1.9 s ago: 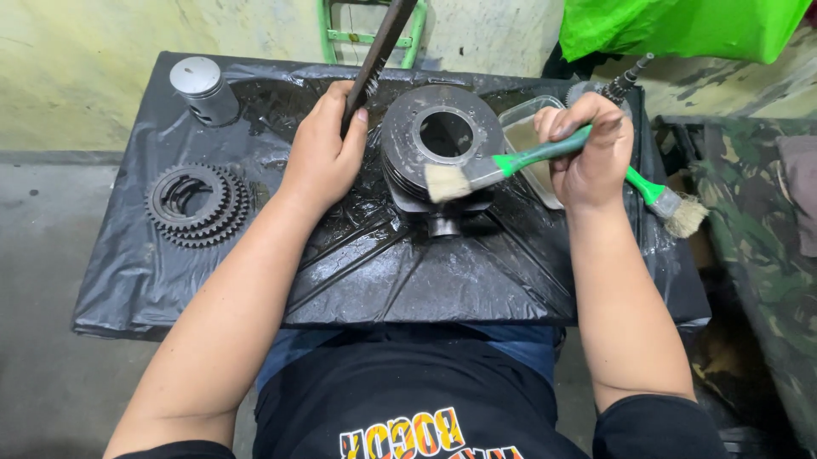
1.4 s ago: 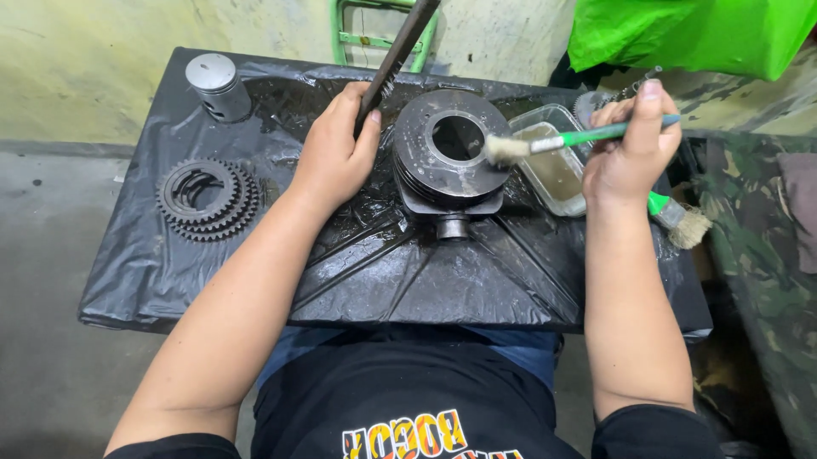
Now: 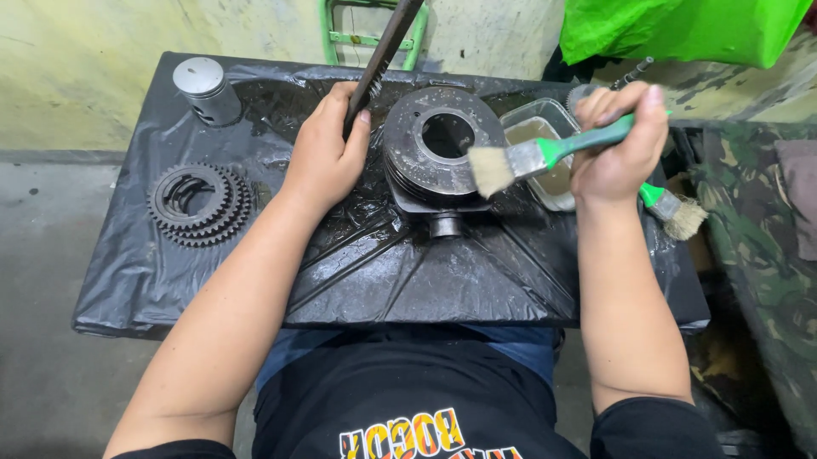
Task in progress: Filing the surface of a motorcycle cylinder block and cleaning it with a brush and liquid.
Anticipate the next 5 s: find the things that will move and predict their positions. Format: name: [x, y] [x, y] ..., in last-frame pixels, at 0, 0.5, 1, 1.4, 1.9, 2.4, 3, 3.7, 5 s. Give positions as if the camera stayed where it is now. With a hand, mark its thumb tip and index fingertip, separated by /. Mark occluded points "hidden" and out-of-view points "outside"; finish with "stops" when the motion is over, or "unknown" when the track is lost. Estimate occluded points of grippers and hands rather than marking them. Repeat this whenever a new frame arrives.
green-handled paintbrush: [559, 148] [514, 108] [568, 143] [568, 178] [526, 188] [505, 195] [551, 170] [529, 188] [473, 220]
right hand: [659, 94]/[610, 123] [573, 102]/[548, 110] [692, 102]/[627, 126] [678, 120]/[609, 157] [601, 130]/[566, 162] [566, 140]/[539, 168] [645, 111]/[596, 146] [583, 160]/[540, 173] [563, 247]/[527, 216]

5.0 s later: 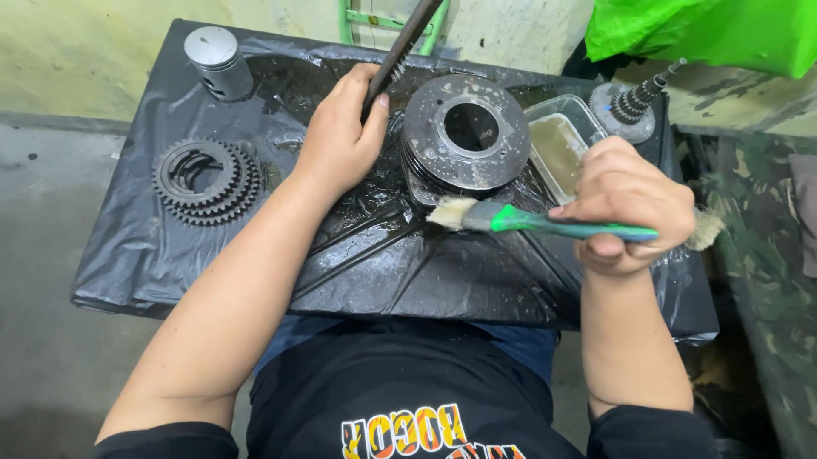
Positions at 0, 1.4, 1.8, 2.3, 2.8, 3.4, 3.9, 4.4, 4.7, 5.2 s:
green-handled paintbrush: [529, 222] [544, 200] [645, 118] [597, 132] [617, 120] stops
long brown wooden wire brush: [401, 48] [400, 55] [402, 56] [388, 50] [361, 73] [390, 65] [508, 77] [495, 143] [504, 139] [503, 122]
left hand: [381, 98]/[385, 81] [383, 100]/[384, 80] [385, 101]/[387, 80] [378, 89]/[380, 75] [363, 74]/[369, 56] [400, 94]/[396, 73] [434, 125]/[463, 74] [354, 79]/[366, 76] [360, 85]/[371, 84] [360, 86]/[373, 85]
right hand: [598, 253]/[553, 216] [660, 171]/[593, 178] [761, 46]/[706, 85] [659, 87]/[666, 88] [610, 89]/[616, 75] [527, 178]/[529, 122] [555, 122]/[544, 110] [542, 143]/[531, 127] [549, 140]/[548, 119] [542, 129]/[549, 109]

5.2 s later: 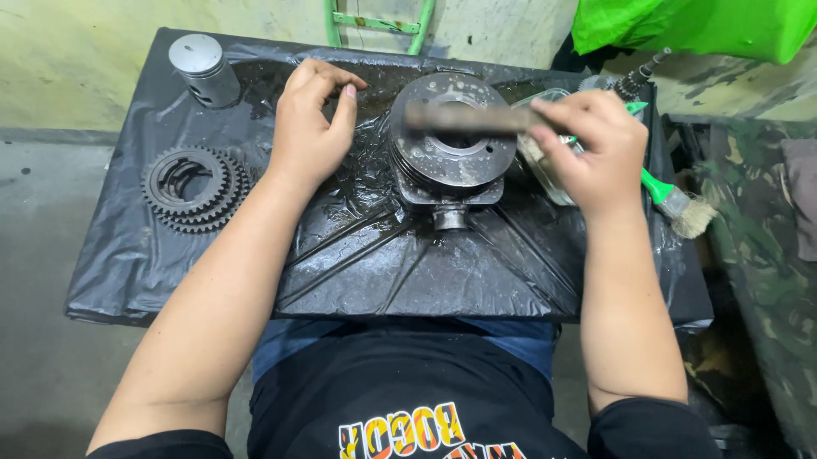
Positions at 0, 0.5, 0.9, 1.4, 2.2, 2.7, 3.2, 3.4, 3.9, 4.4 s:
long brown wooden wire brush: [492, 120] [479, 98] [477, 104] [452, 107] [422, 99] [417, 109] [424, 145] [430, 150] [434, 162] [451, 137]
left hand: [347, 89]/[360, 88] [349, 89]/[362, 88] [351, 89]/[361, 88] [349, 91]/[360, 88] [302, 79]/[319, 60] [302, 78]/[318, 59] [303, 79]/[320, 65] [305, 78]/[322, 64] [308, 79]/[327, 67] [309, 80]/[327, 70]
right hand: [530, 125]/[536, 104] [519, 113]/[525, 97] [517, 114]/[520, 100] [493, 117]/[497, 95] [472, 106]/[463, 94] [471, 115]/[461, 101] [476, 142]/[468, 131] [481, 146]/[473, 135] [485, 157]/[477, 144] [498, 139]/[491, 128]

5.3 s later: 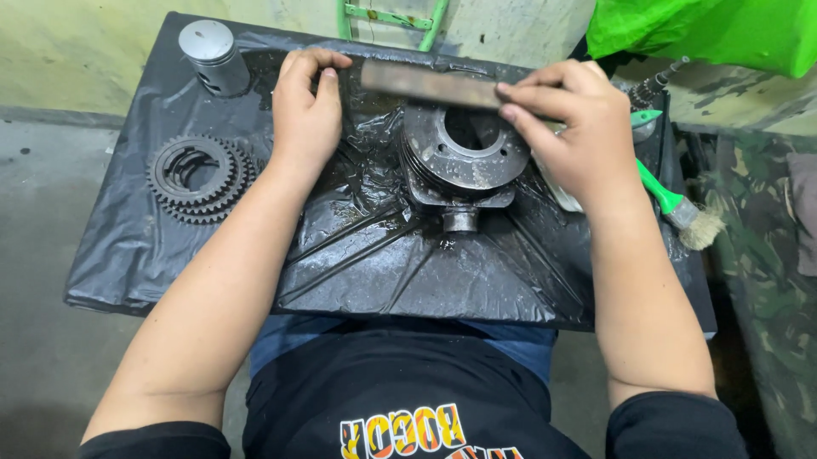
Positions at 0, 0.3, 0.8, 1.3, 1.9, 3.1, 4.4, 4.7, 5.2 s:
long brown wooden wire brush: [460, 91] [482, 81] [524, 83] [511, 104] [487, 96] [476, 135] [515, 166] [527, 174] [532, 126]
left hand: [325, 74]/[345, 66] [327, 74]/[346, 65] [328, 73]/[347, 64] [329, 71]/[348, 64] [345, 76]/[356, 60] [349, 78]/[356, 50] [350, 98]/[377, 84] [359, 97]/[379, 81] [374, 88]/[380, 60]
right hand: [505, 106]/[501, 88] [519, 109]/[517, 87] [572, 126]/[572, 95] [573, 109]/[569, 97] [575, 85]/[551, 78] [565, 103]/[547, 109] [598, 84]/[577, 111] [608, 81]/[586, 113] [628, 72]/[605, 97]

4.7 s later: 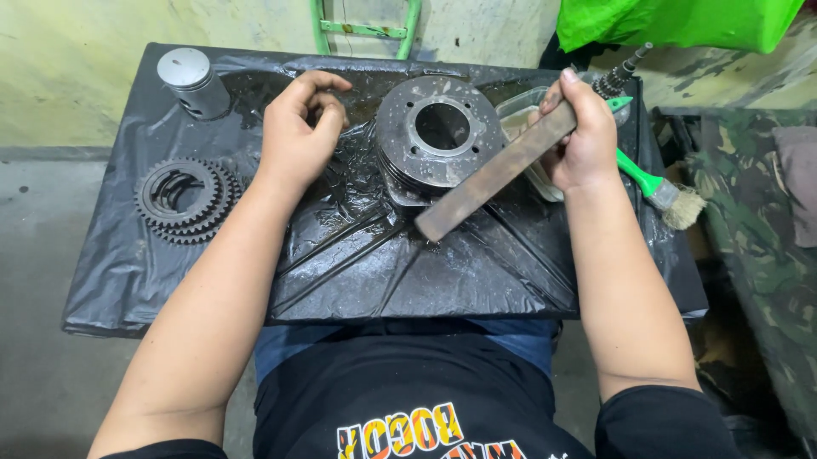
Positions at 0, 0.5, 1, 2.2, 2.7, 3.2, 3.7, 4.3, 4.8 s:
long brown wooden wire brush: [502, 170] [502, 123] [491, 122] [507, 143] [492, 91] [512, 137] [508, 112] [501, 94] [508, 154]
left hand: [329, 108]/[347, 91] [342, 99]/[346, 71] [359, 108]/[354, 107] [356, 102]/[361, 117] [352, 100]/[364, 119] [359, 111]/[363, 113] stops
right hand: [569, 73]/[552, 105] [587, 63]/[568, 88] [577, 65]/[548, 92] [579, 68]/[565, 98] [591, 63]/[556, 83] [587, 67]/[570, 96] [592, 65]/[568, 90] [599, 61]/[561, 83] [577, 69]/[559, 100]

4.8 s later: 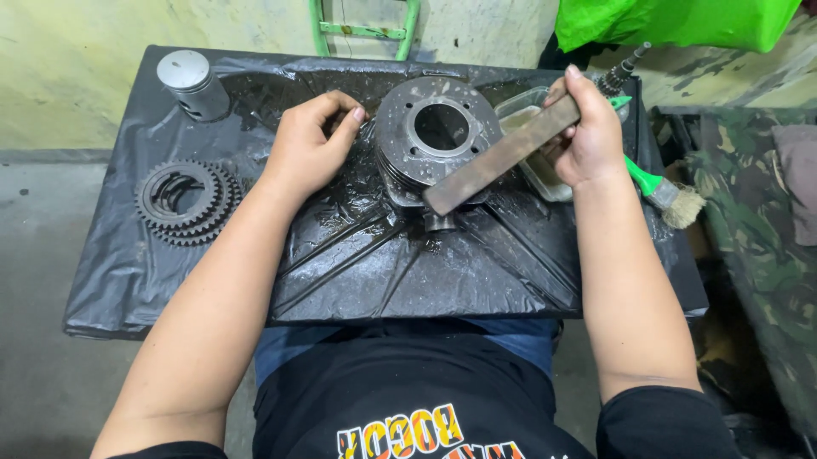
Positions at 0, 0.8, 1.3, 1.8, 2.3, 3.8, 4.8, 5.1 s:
long brown wooden wire brush: [507, 153] [491, 121] [516, 179] [498, 184] [485, 196] [482, 207] [447, 125] [456, 126]
left hand: [359, 114]/[361, 118] [359, 116]/[361, 119] [359, 116]/[362, 120] [358, 115]/[361, 118] [358, 115]/[360, 117] [359, 118]/[362, 120] [317, 130]/[345, 64] [345, 107]/[345, 64]
right hand: [574, 67]/[557, 99] [582, 64]/[553, 93] [556, 108]/[548, 115] [536, 115]/[539, 129] [528, 114]/[537, 134] [535, 107]/[531, 140] [549, 98]/[542, 95] [526, 123]/[518, 108]

